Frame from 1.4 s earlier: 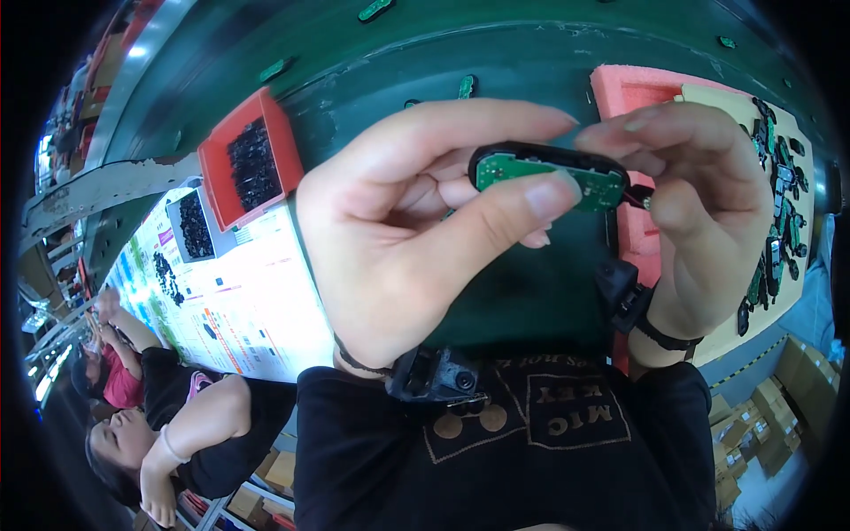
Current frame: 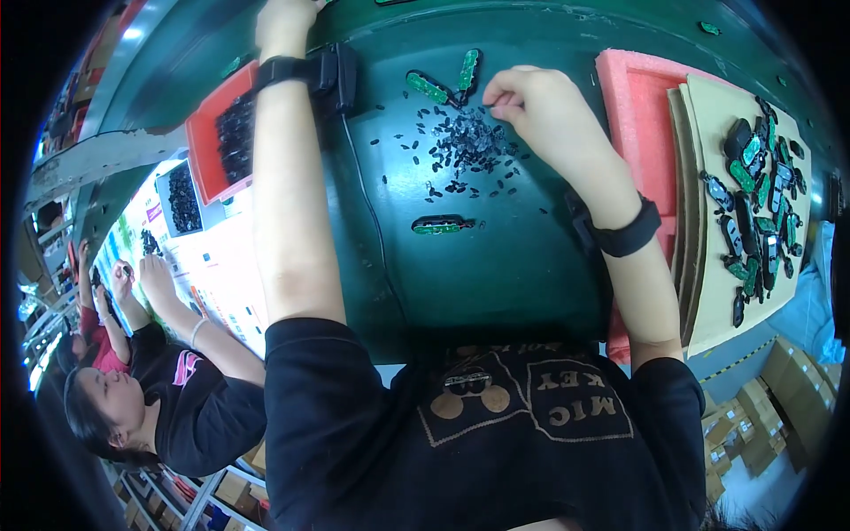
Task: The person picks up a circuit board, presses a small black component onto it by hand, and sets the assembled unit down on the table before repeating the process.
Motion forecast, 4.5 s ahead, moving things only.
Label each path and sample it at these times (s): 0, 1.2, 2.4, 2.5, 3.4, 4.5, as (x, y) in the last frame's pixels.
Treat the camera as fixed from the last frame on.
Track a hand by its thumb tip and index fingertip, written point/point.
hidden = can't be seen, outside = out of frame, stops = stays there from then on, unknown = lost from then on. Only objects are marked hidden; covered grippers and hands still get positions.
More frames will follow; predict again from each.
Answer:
green circuit board in black shell: hidden (558, 86) (555, 91) (551, 86) (334, 6) hidden
green circuit board in black shell: hidden hidden hidden hidden outside (420, 19)
left hand: (316, 6)/(300, 8) (523, 123)/(510, 62) (532, 129)/(526, 70) (528, 116)/(514, 64) (307, 1)/outside (387, 29)/(389, 2)
right hand: (503, 107)/(497, 98) (669, 95)/(667, 72) (611, 109)/(644, 72) (623, 103)/(631, 51) (556, 147)/(557, 131) (557, 146)/(558, 135)

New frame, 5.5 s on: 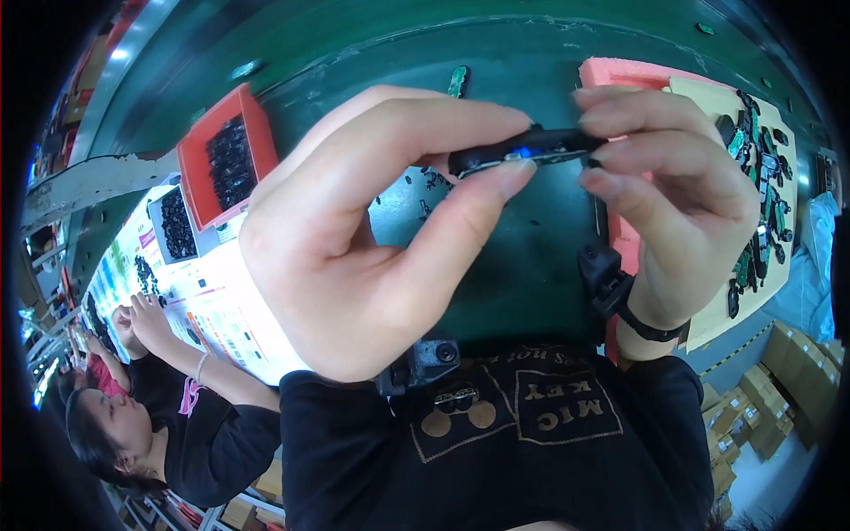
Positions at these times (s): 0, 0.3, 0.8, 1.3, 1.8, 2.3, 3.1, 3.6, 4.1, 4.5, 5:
green circuit board in black shell: (523, 150) (527, 168) (567, 175) (532, 136) (315, 25) (307, 30) (270, 56) stops
green circuit board in black shell: hidden hidden hidden hidden hidden outside (482, 130) (527, 178) (556, 188) (577, 188) (540, 178)
left hand: (479, 179)/(476, 123) (487, 198)/(496, 140) (503, 200)/(518, 157) (507, 133)/(508, 89) (295, 23)/(299, 19) outside (435, 126)/(454, 84) (489, 205)/(486, 144) (504, 225)/(507, 172) (512, 212)/(536, 174) (505, 192)/(506, 134)
right hand: (596, 170)/(605, 156) (579, 182)/(591, 162) (575, 197)/(608, 148) (574, 168)/(573, 66) (540, 145)/(532, 130) (527, 152)/(528, 146) (613, 102)/(608, 86) (580, 180)/(581, 168) (577, 192)/(598, 169) (583, 195)/(636, 148) (591, 187)/(614, 125)

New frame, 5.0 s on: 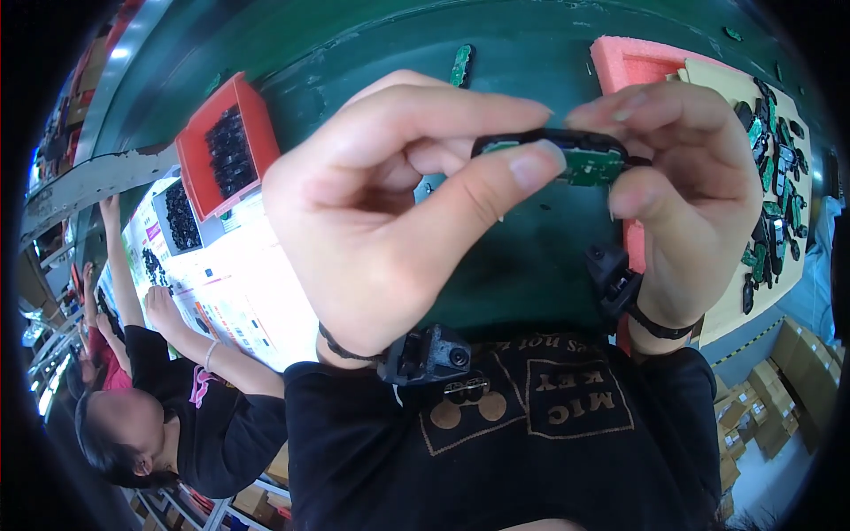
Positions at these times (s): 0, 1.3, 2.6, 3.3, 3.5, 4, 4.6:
green circuit board in black shell: (555, 157) (213, 75) stops
green circuit board in black shell: (461, 65) (461, 65) (543, 127) (600, 148) (603, 139) (435, 6) (316, 13)
left hand: (518, 174)/(518, 113) (427, 25)/(418, 5) (527, 142)/(517, 76) (543, 176)/(525, 94) (567, 187)/(553, 92) outside (289, 15)/(291, 14)
right hand: (609, 170)/(632, 105) (530, 154)/(530, 144) (616, 140)/(627, 103) (616, 144)/(642, 117) (631, 149)/(661, 89) (591, 67)/(581, 33) (509, 118)/(507, 111)

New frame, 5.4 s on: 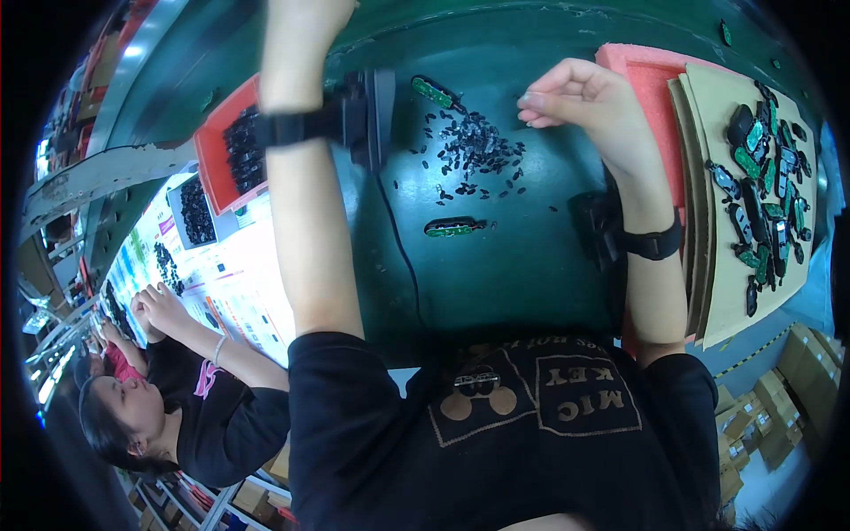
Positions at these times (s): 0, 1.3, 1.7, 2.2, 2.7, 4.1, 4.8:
green circuit board in black shell: hidden (537, 127) (556, 153) (621, 172) (552, 128) (261, 58) (261, 58)
green circuit board in black shell: hidden hidden hidden hidden hidden outside (519, 69)
left hand: outside (502, 139)/(496, 87) (536, 166)/(529, 104) (568, 200)/(570, 132) (536, 114)/(537, 92) (461, 1)/outside (477, 117)/(470, 65)
right hand: (535, 96)/(533, 94) (650, 133)/(651, 106) (615, 158)/(614, 145) (636, 188)/(672, 148) (618, 143)/(593, 61) (564, 50)/(557, 31) (597, 113)/(607, 80)

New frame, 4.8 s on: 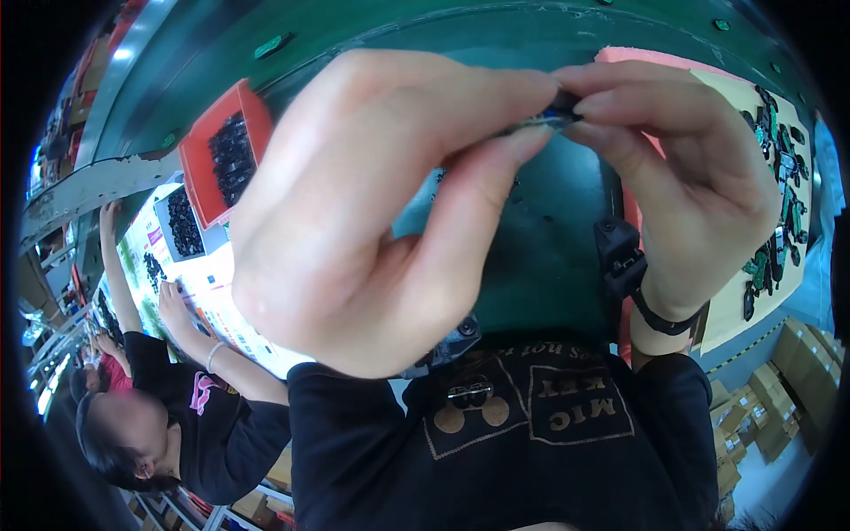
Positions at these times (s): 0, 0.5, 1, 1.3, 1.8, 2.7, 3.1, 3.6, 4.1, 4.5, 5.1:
green circuit board in black shell: (547, 115) (544, 137) (346, 43) (320, 37) (300, 33) stops
green circuit board in black shell: (428, 96) (428, 96) (428, 96) (428, 96) (433, 101) (338, 60) (308, 63) (315, 48) (328, 46) (412, 62) (470, 114)
left hand: (478, 137)/(472, 81) (507, 127)/(507, 76) outside (298, 18)/(297, 13) (425, 91)/(427, 74) (335, 65)/(326, 39) (285, 73)/(283, 53) (289, 61)/(290, 45) (301, 58)/(304, 38) (407, 72)/(405, 24) (441, 147)/(428, 71)
right hand: (606, 132)/(620, 99) (636, 119)/(627, 63) (542, 90)/(526, 72) (492, 105)/(484, 100) (469, 88)/(459, 82) (473, 116)/(471, 102) (523, 73)/(513, 65) (522, 41)/(512, 34) (510, 51)/(505, 44) (562, 19)/(555, 10) (576, 100)/(575, 79)

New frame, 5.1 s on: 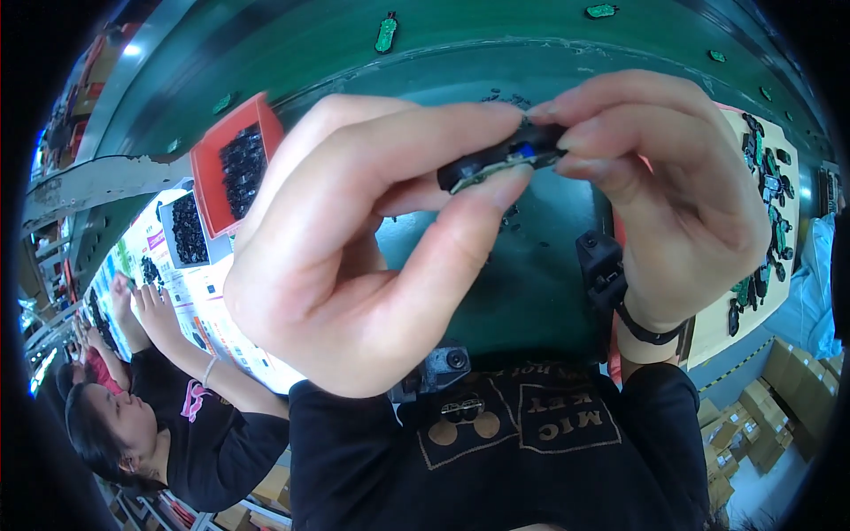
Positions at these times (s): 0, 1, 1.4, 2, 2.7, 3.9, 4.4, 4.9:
green circuit board in black shell: (502, 158) (541, 173) (530, 168) (572, 152) (519, 78) (346, 45) stops
green circuit board in black shell: (386, 33) (386, 33) (386, 33) (386, 33) (386, 33) hidden (376, 1) (514, 123)
left hand: (468, 179)/(463, 115) (515, 205)/(511, 135) (515, 209)/(494, 129) (531, 205)/(523, 144) (493, 76)/(496, 42) (254, 97)/(240, 94) (365, 23)/(361, 9) (483, 134)/(466, 84)
right hand: (577, 145)/(578, 129) (602, 168)/(612, 128) (613, 158)/(619, 128) (612, 169)/(629, 136) (652, 92)/(595, 45) (506, 80)/(495, 75) (507, 88)/(502, 84) (580, 119)/(581, 99)

